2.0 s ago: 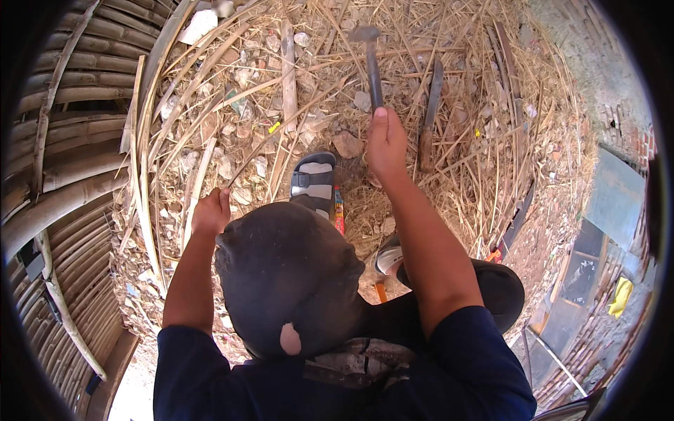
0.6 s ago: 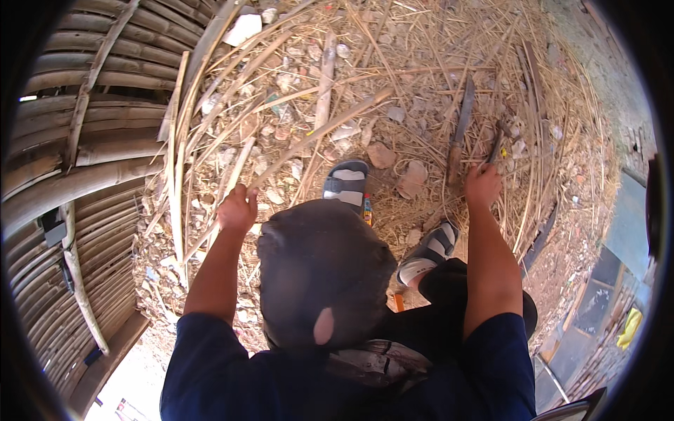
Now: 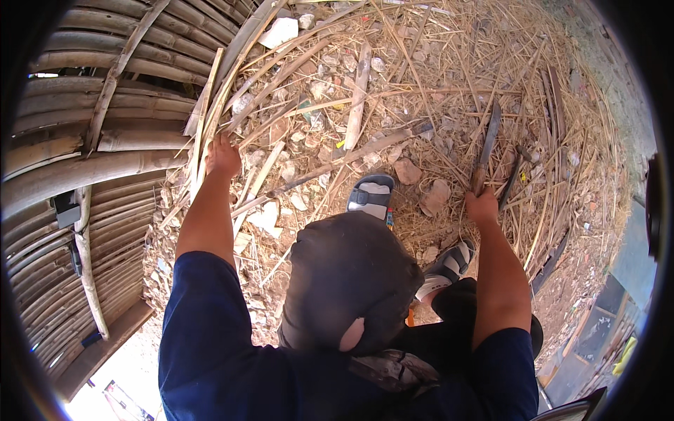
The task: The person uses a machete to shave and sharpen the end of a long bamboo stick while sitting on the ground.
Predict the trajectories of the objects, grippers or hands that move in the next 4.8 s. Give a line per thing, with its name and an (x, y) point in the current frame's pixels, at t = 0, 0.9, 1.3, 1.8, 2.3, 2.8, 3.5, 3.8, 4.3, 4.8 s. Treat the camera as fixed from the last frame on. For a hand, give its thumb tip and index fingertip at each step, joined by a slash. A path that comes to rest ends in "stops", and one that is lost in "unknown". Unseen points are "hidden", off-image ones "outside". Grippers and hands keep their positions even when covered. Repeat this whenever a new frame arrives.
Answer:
machete with wooden handle: (487, 151) (616, 177) (643, 224) hidden hidden hidden hidden hidden hidden hidden
long wide bamboo stick: (258, 97) (219, 10) (447, 8) (550, 89) (586, 140) (558, 120) (563, 133) (568, 138) stops
left hand: (235, 146)/(223, 132) (224, 23)/(225, 23) outside (518, 168)/(513, 155) (554, 220)/(560, 204) (547, 161)/(543, 140) (546, 165)/(547, 145) (549, 173)/(549, 152) stops
right hand: (470, 195)/(482, 193) (595, 199)/(587, 197) (603, 244)/(601, 227) (637, 251)/(636, 231) (630, 251)/(635, 240) unknown

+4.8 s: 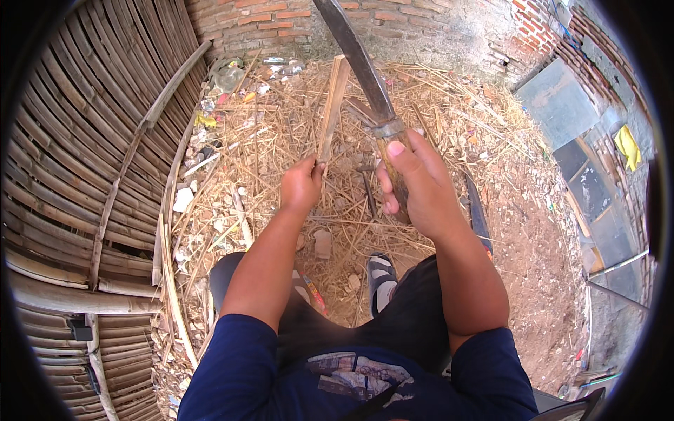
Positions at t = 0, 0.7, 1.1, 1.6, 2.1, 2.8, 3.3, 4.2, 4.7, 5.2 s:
machete with wooden handle: (370, 82) (369, 84) (363, 85) (351, 80) (300, 96) (248, 117) (239, 123) (238, 123) (240, 126) (231, 132)
long wide bamboo stick: (325, 137) (322, 132) (323, 132) (320, 127) (293, 97) (293, 147) (286, 145) stops
left hand: (321, 164)/(316, 156) (318, 164)/(312, 155) (318, 164)/(312, 155) (306, 153)/(302, 154) (314, 139)/(317, 153) (235, 174)/(250, 175) (220, 184)/(238, 186) (208, 193)/(237, 198) (209, 199)/(236, 202) (202, 196)/(228, 201)
right hand: (391, 144)/(383, 158) (388, 141)/(377, 155) (383, 146)/(380, 164) (361, 137)/(355, 154) (290, 168)/(301, 160) (284, 151)/(290, 127) (288, 151)/(290, 145) (287, 159)/(292, 152) (290, 159)/(294, 151) (294, 157)/(301, 126)

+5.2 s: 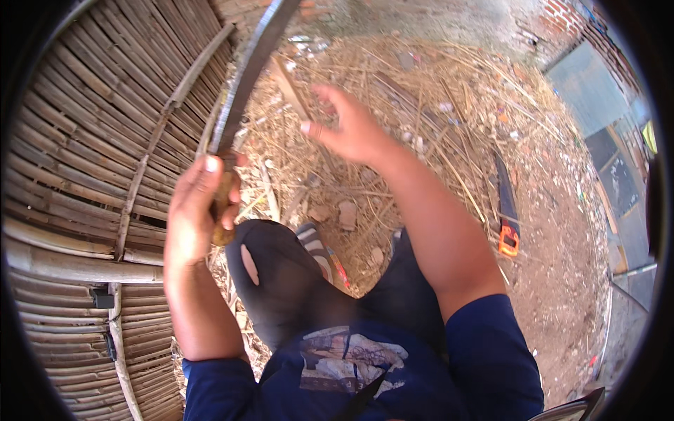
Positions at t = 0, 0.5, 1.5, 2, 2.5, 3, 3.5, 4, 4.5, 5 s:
hammer with dark handle: (394, 156) (394, 156) (434, 152) outside outside outside outside (363, 33) (373, 34) (363, 40)
machete with wooden handle: (239, 95) (174, 87) (224, 69) (258, 54) (284, 55) (279, 60) (278, 63) (273, 67) (256, 68) (252, 74)
long wide bamboo stick: (303, 114) (277, 121) (296, 109) (311, 114) (324, 118) (321, 120) (322, 120) (318, 120) (311, 122) (311, 123)
left hand: (210, 152)/(240, 161) (151, 175)/(183, 174) (188, 133)/(214, 143) (233, 114)/(238, 143) (251, 116)/(252, 154) (247, 121)/(253, 154) (246, 123)/(259, 150) (244, 124)/(261, 149) (230, 120)/(249, 145) (231, 121)/(251, 144)
right hand: (309, 121)/(316, 92) (403, 184)/(404, 179) (443, 152)/(442, 157) (492, 32)/(473, 25) (492, 63)/(479, 22) (484, 85)/(476, 27) (475, 82)/(464, 24) (414, 94)/(396, 47) (417, 89)/(401, 45) (406, 90)/(387, 55)

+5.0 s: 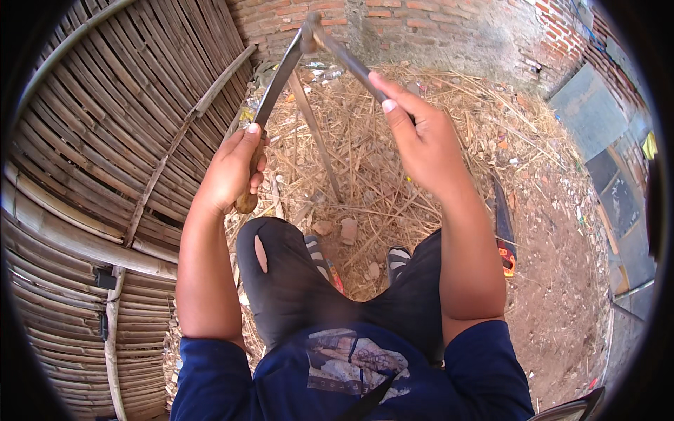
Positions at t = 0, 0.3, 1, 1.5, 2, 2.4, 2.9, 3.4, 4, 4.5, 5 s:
hammer with dark handle: (354, 67) (387, 45) (369, 84) (340, 83) (353, 67) (413, 46) (380, 52) (363, 60) (377, 59) (367, 72) (357, 79)
machete with wooden handle: (274, 89) (280, 93) (277, 94) (295, 97) (295, 90) (301, 91) (294, 91) (296, 90) (301, 95) (303, 100) (300, 103)
left hand: (255, 124)/(267, 146) (258, 131)/(271, 154) (257, 136)/(269, 156) (277, 135)/(284, 158) (277, 128)/(285, 150) (282, 131)/(289, 154) (274, 132)/(283, 154) (276, 131)/(283, 155) (282, 133)/(285, 158) (285, 136)/(287, 160) (283, 139)/(285, 161)
right hand: (386, 105)/(374, 80) (409, 98)/(399, 61) (399, 108)/(387, 92) (380, 120)/(369, 94) (391, 111)/(379, 82) (428, 102)/(420, 61) (413, 102)/(404, 67) (399, 100)/(391, 66) (409, 97)/(402, 62) (398, 103)/(389, 74) (383, 112)/(373, 90)

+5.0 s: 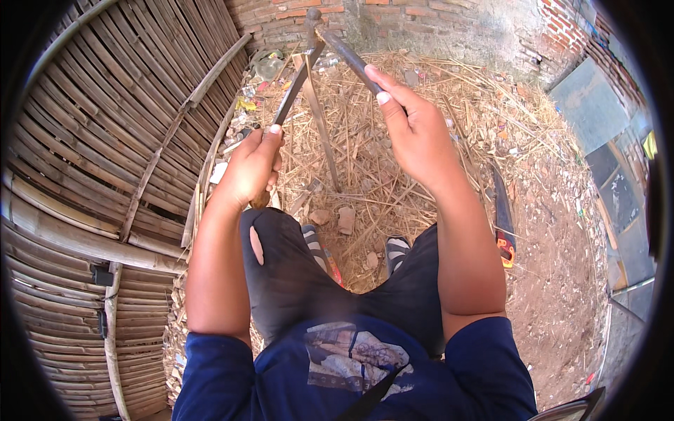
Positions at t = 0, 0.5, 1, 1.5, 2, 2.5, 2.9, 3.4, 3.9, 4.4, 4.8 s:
hammer with dark handle: (354, 62) (354, 68) (390, 46) (410, 46) (413, 44) (401, 42) (358, 81) (362, 92) (431, 65) (393, 55) (348, 61)
machete with wooden handle: (295, 88) (287, 91) (292, 93) (295, 96) (300, 101) (294, 105) (298, 107) (304, 106) (279, 77) (306, 82) (293, 92)
long wide bamboo stick: (322, 126) (318, 126) (320, 124) (321, 122) (325, 123) (320, 124) (323, 124) (327, 123) (315, 102) (323, 102) (306, 103)
left hand: (277, 126)/(280, 149) (274, 126)/(278, 148) (276, 131)/(280, 152) (275, 132)/(279, 154) (291, 154)/(271, 158) (286, 154)/(266, 159) (289, 153)/(269, 160) (294, 150)/(272, 157) (273, 123)/(251, 131) (289, 122)/(270, 122) (279, 131)/(264, 134)
right hand: (382, 97)/(371, 74) (384, 100)/(371, 82) (403, 86)/(388, 56) (424, 77)/(409, 64) (421, 74)/(412, 72) (410, 78)/(398, 79) (382, 104)/(382, 106) (380, 111)/(383, 115) (442, 80)/(428, 80) (414, 89)/(413, 73) (372, 94)/(369, 75)

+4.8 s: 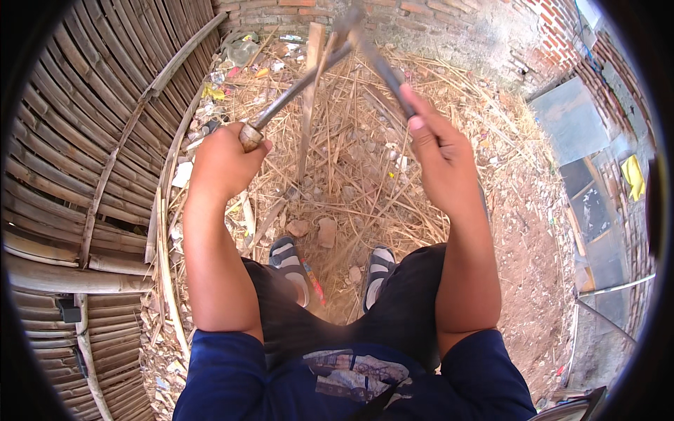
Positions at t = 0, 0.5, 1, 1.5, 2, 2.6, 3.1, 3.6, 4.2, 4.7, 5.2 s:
hammer with dark handle: (383, 71) (409, 51) (401, 64) (376, 75) (373, 83) (353, 93) (347, 92) (343, 95) (331, 100) (330, 110) (343, 98)
machete with wooden handle: (291, 94) (268, 94) (283, 96) (274, 99) (271, 101) (272, 107) (266, 108) (264, 111) (262, 115) (270, 123) (273, 119)
long wide bamboo stick: (306, 111) (290, 108) (304, 110) (298, 108) (294, 109) (298, 110) (291, 109) (288, 107) (285, 106) (294, 111) (295, 111)
left hand: (269, 146)/(248, 147) (238, 153)/(219, 137) (248, 149)/(231, 144) (243, 149)/(229, 140) (243, 150)/(224, 139) (246, 153)/(230, 139) (242, 154)/(225, 145) (243, 151)/(226, 143) (243, 154)/(226, 148) (251, 157)/(234, 151) (252, 158)/(239, 147)
right hand: (411, 122)/(406, 93) (434, 115)/(428, 84) (428, 122)/(424, 89) (409, 127)/(403, 96) (398, 125)/(393, 97) (376, 132)/(368, 104) (372, 131)/(365, 106) (366, 130)/(359, 107) (353, 134)/(346, 111) (349, 144)/(340, 123) (363, 134)/(354, 113)

